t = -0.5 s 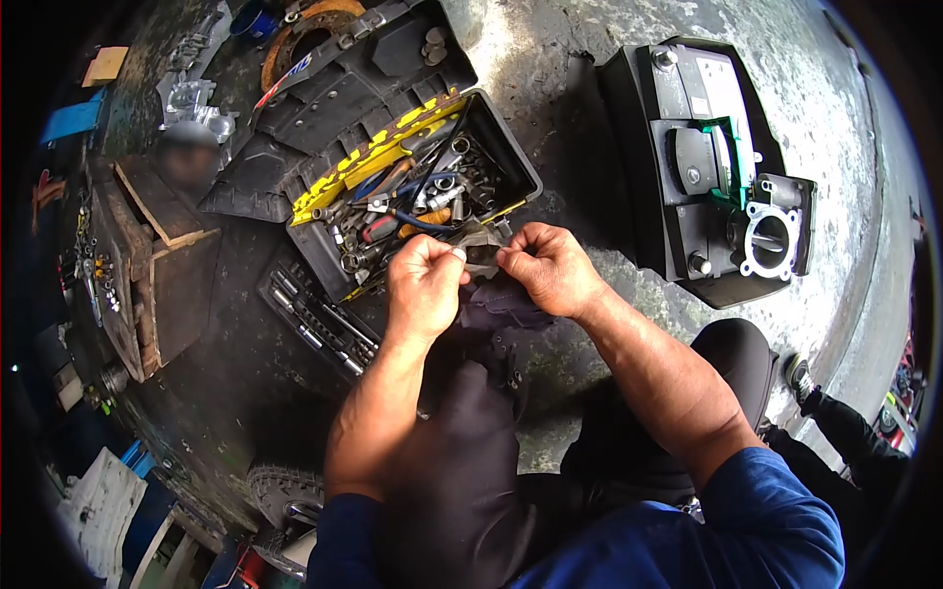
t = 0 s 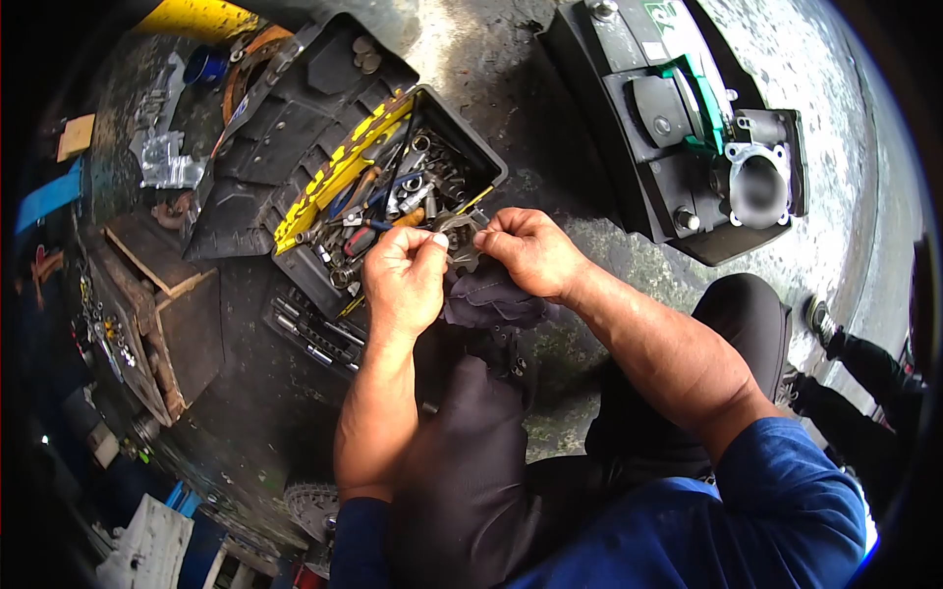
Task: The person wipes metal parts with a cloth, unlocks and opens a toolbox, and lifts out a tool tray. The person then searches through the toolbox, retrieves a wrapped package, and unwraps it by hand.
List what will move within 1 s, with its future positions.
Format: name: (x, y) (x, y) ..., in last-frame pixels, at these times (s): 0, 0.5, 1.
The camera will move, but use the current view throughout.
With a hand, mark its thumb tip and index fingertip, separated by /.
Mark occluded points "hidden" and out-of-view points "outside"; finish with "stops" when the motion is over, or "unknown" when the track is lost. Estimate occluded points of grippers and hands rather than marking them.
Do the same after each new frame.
left hand: (438, 235)/(437, 246) (425, 227)/(426, 239) (422, 245)/(423, 252)
right hand: (476, 240)/(487, 255) (462, 238)/(473, 250) (462, 255)/(477, 261)

